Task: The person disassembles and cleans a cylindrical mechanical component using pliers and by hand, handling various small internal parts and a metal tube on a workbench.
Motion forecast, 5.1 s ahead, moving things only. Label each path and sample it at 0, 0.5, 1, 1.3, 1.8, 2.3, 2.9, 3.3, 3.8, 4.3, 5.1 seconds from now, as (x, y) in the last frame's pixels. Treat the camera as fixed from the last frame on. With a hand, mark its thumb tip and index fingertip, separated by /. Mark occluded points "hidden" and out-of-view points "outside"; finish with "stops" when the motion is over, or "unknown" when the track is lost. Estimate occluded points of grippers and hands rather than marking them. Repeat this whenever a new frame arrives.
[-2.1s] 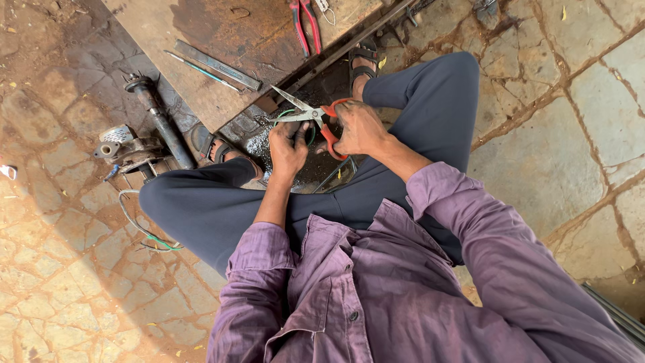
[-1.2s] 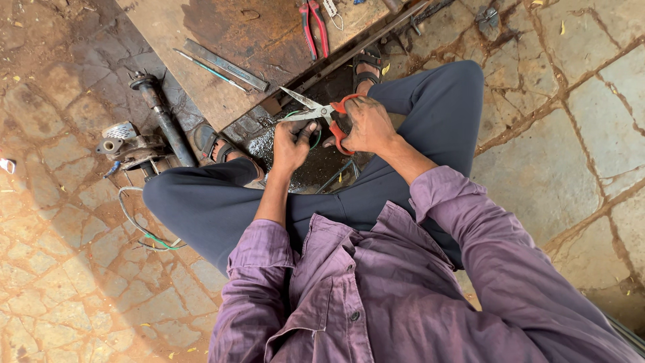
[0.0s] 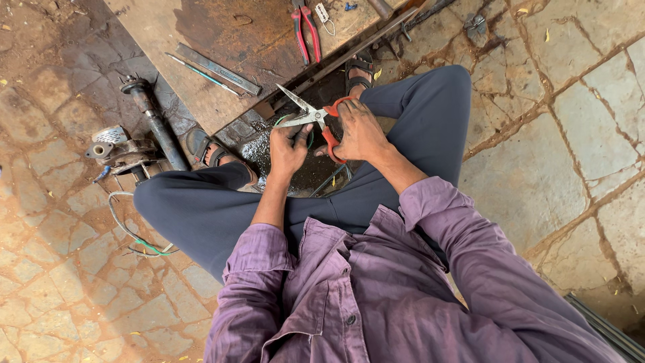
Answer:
orange-handled scissors: (321, 115) (321, 116) (325, 116) (325, 109) (346, 68) outside outside outside stops
left hand: (311, 124)/(308, 123) (310, 124)/(309, 123) (313, 127)/(314, 124) (318, 133)/(321, 121) (303, 111)/(302, 102) (301, 107)/(306, 105) (294, 95)/(297, 91) (301, 105)/(297, 101) (307, 103)/(306, 105) (299, 99)/(306, 108) (302, 92)/(309, 94)
right hand: (339, 147)/(346, 111) (337, 143)/(346, 124) (339, 142)/(347, 115) (331, 130)/(344, 117) (348, 98)/(361, 93) (365, 2)/outside outside (302, 87)/(297, 78) (312, 90)/(304, 88) (308, 94)/(303, 90) (304, 102)/(298, 91)

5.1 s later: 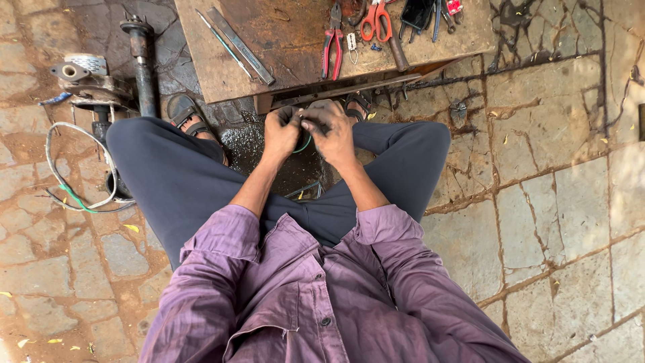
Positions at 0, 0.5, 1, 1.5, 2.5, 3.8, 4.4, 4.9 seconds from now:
thin black-sleeved lead wire: (300, 119) (320, 136) (323, 122) (316, 115) (316, 117) (319, 125) (315, 120) (312, 117)
left hand: (300, 113)/(305, 118) (263, 90)/(268, 99) (296, 129)/(293, 112) (309, 131)/(308, 124) (310, 125)/(309, 121) (303, 132)/(300, 128) (307, 131)/(305, 124) (305, 123)/(304, 122)
right hand: (303, 123)/(303, 112) (329, 121)/(328, 116) (336, 106)/(335, 105) (333, 113)/(329, 104) (325, 114)/(320, 111) (326, 108)/(328, 111) (322, 104)/(319, 105) (319, 108)/(320, 106)

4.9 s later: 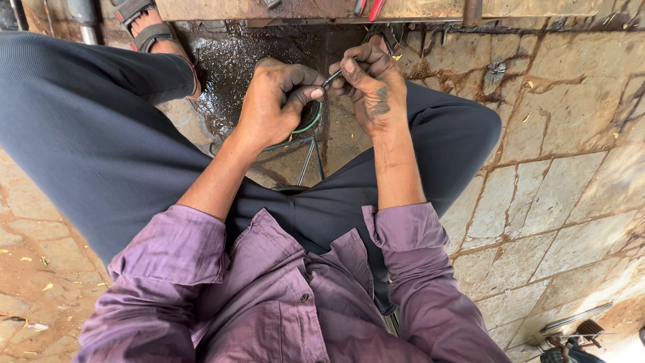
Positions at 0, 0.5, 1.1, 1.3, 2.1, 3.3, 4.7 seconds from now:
thin black-sleeved lead wire: (333, 78) (331, 82) (329, 85) (331, 82) (333, 76) (332, 68) (331, 58)
left hand: (322, 88)/(319, 85) (311, 92)/(314, 84) (309, 97)/(311, 89) (311, 93)/(311, 85) (315, 98)/(316, 92) (317, 86)/(314, 75) (317, 81)/(318, 73)
right hand: (347, 62)/(347, 57) (341, 67)/(345, 61) (333, 72)/(338, 65) (339, 63)/(343, 58) (337, 57)/(342, 55) (343, 50)/(343, 50) (354, 39)/(350, 48)

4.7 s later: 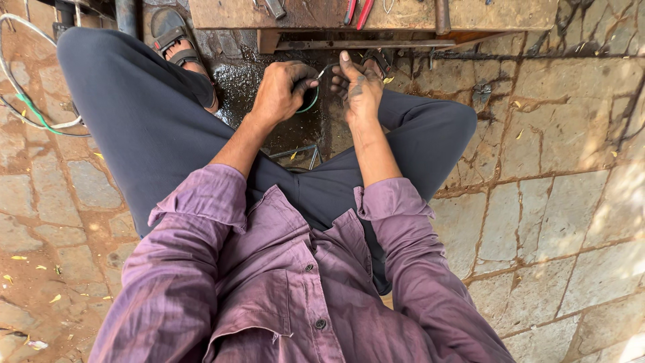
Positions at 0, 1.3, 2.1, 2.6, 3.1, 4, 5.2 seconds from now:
thin black-sleeved lead wire: (326, 69) (319, 69) (318, 71) (319, 70) (321, 68) (323, 72) (319, 57)
left hand: (314, 83)/(314, 77) (303, 79)/(302, 72) (302, 75)/(296, 78) (307, 77)/(300, 76) (305, 79)/(304, 73) (306, 81)/(303, 72) (308, 76)/(305, 69)
right hand: (343, 56)/(342, 64) (330, 59)/(340, 76) (327, 60)/(341, 80) (326, 61)/(341, 79) (332, 60)/(343, 76) (331, 62)/(341, 72) (320, 59)/(317, 59)

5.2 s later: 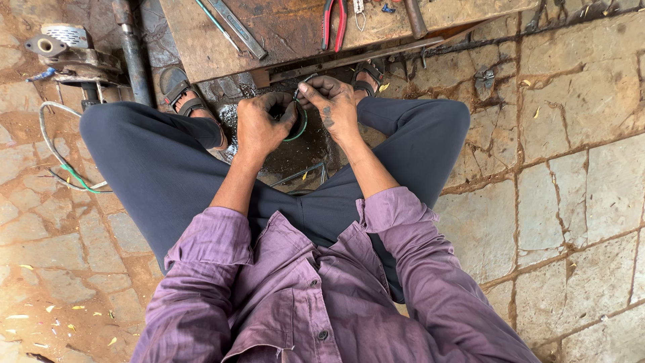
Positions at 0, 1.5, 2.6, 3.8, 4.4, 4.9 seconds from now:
thin black-sleeved lead wire: (301, 86) (300, 102) (306, 109) (299, 87) (299, 87) (296, 106)
left hand: (292, 105)/(289, 99) (289, 114)/(287, 111) (188, 79)/(225, 86) (296, 132)/(286, 140) (284, 100)/(281, 91) (299, 116)/(297, 107)
right hand: (303, 86)/(301, 87) (298, 94)/(301, 103) (314, 93)/(315, 101) (295, 138)/(304, 130) (336, 94)/(340, 80) (317, 90)/(318, 92)

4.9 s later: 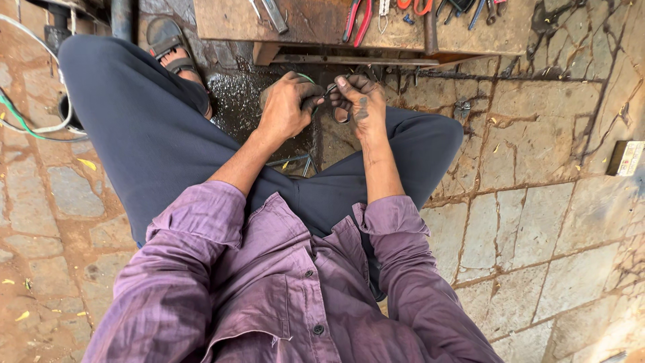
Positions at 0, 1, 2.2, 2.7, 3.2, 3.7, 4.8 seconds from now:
left hand: (320, 101)/(320, 92) (317, 91)/(316, 86) (311, 93)/(312, 90) (315, 90)/(315, 86) (313, 101)/(311, 92) (313, 87)/(312, 80) (322, 80)/(317, 63)
right hand: (341, 80)/(340, 81) (339, 75)/(343, 78) (328, 77)/(335, 88) (334, 76)/(338, 84) (332, 78)/(336, 88) (335, 84)/(335, 85) (327, 83)/(334, 71)

